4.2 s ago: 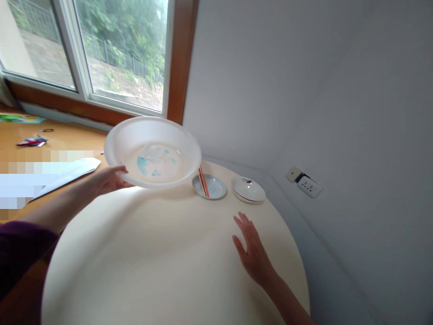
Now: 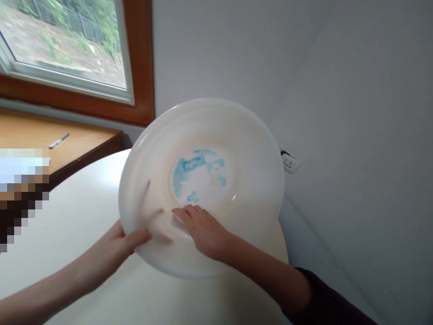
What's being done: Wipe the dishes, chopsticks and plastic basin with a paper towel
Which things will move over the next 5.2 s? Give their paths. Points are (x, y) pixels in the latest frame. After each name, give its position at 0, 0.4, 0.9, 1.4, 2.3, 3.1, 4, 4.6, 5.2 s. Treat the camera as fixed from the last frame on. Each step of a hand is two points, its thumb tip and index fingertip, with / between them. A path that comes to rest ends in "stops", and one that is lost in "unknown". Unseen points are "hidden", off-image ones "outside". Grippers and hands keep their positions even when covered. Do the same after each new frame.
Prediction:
translucent white plastic basin: (201, 186) (197, 173) (206, 184) (207, 200) (203, 191) (187, 165) (210, 184) (198, 171) (191, 155)
white paper towel: (179, 221) (175, 213) (162, 179) (211, 144) (224, 134) hidden (161, 135) (245, 130) (187, 223)
left hand: (156, 224)/(164, 207) (161, 215)/(163, 194) (169, 229)/(175, 217) (164, 230)/(175, 223) (163, 232)/(168, 212) (159, 205)/(145, 182) (168, 221)/(172, 207) (159, 211)/(152, 185) (156, 203)/(141, 174)
right hand: (192, 228)/(174, 217) (171, 234)/(170, 211) (162, 185)/(146, 167) (211, 144)/(218, 143) (217, 145)/(221, 132) unknown

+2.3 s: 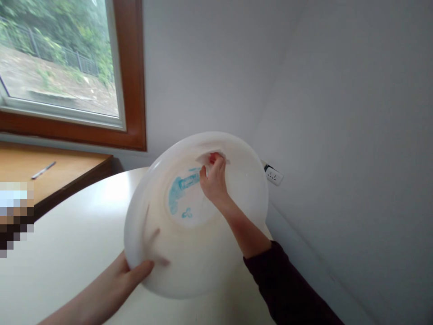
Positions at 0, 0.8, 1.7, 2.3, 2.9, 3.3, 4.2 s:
translucent white plastic basin: (196, 212) (179, 188) (202, 204) (190, 193) (183, 178) (174, 173) (183, 168)
white paper towel: (211, 157) hidden (155, 164) (229, 152) (182, 246) (170, 241) (171, 232)
left hand: (158, 259)/(162, 238) (153, 231)/(139, 209) (163, 247)/(166, 232) (154, 237)/(146, 211) (150, 229)/(135, 201) (138, 231)/(122, 202) unknown

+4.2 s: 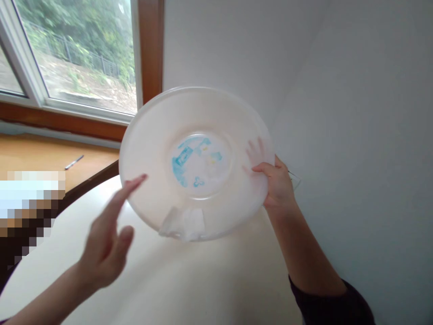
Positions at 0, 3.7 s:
translucent white plastic basin: (197, 163) (165, 199)
right hand: (253, 167)/(248, 147) (267, 156)/(267, 188)

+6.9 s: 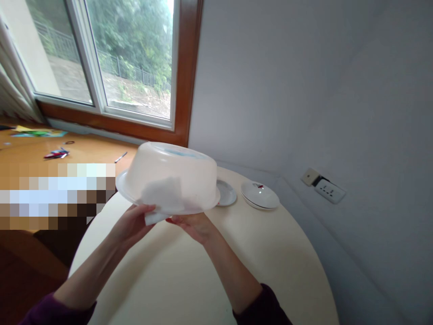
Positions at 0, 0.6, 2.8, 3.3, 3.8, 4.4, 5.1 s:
translucent white plastic basin: (170, 180) (166, 184) hidden hidden (129, 169) (140, 147) (152, 170)
white paper towel: (161, 198) (155, 203) (130, 162) hidden hidden (157, 213) (155, 176)
right hand: (171, 219)/(171, 200) (168, 217)/(170, 203) (119, 181)/(100, 167) (211, 157)/(190, 167) (198, 190)/(191, 180) (169, 207)/(175, 200) (157, 196)/(157, 167)

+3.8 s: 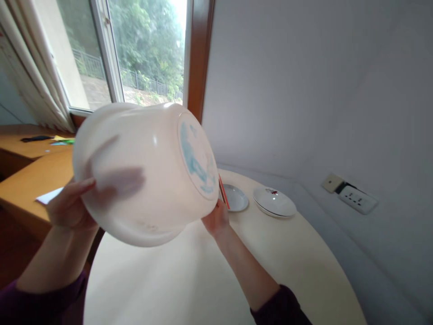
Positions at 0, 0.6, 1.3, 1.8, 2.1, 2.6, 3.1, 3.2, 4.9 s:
translucent white plastic basin: (145, 173) (155, 153) (166, 175) (162, 198) (151, 215) (152, 202) (155, 210) (153, 211) (149, 165)
white paper towel: hidden (170, 215) (169, 180) (198, 149) (198, 171) (198, 206) (203, 172) (207, 182) (244, 187)
left hand: (95, 171)/(98, 140) (161, 183)/(149, 148) (160, 183)/(158, 156) (128, 191)/(146, 169) (104, 184)/(123, 174) (114, 176)/(129, 168) (112, 185)/(126, 175) (112, 186)/(125, 177) (147, 144)/(154, 137)
right hand: (208, 194)/(202, 185) (181, 210)/(187, 203) (170, 199)/(170, 171) (200, 145)/(188, 145) unknown

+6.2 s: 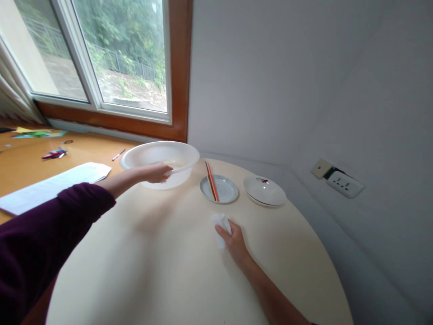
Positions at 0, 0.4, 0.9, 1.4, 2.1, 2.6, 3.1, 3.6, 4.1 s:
white paper towel: (221, 228) (221, 229) (219, 228) (215, 231) (214, 232) (214, 232) (216, 231) (213, 229) (195, 219)
left hand: (165, 180)/(166, 181) (169, 185)/(172, 181) (200, 202)/(201, 198) (214, 225)/(214, 227) (213, 224)/(211, 229) (213, 223)/(212, 228) (216, 223)/(214, 227) (211, 222)/(210, 227) (195, 210)/(193, 208)
right hand: (216, 225)/(220, 231) (215, 226)/(220, 232) (214, 225)/(219, 231) (208, 230)/(208, 231) (209, 230)/(207, 231) (209, 232)/(208, 233) (211, 231)/(212, 234) (209, 229)/(210, 232) (224, 198)/(223, 204)

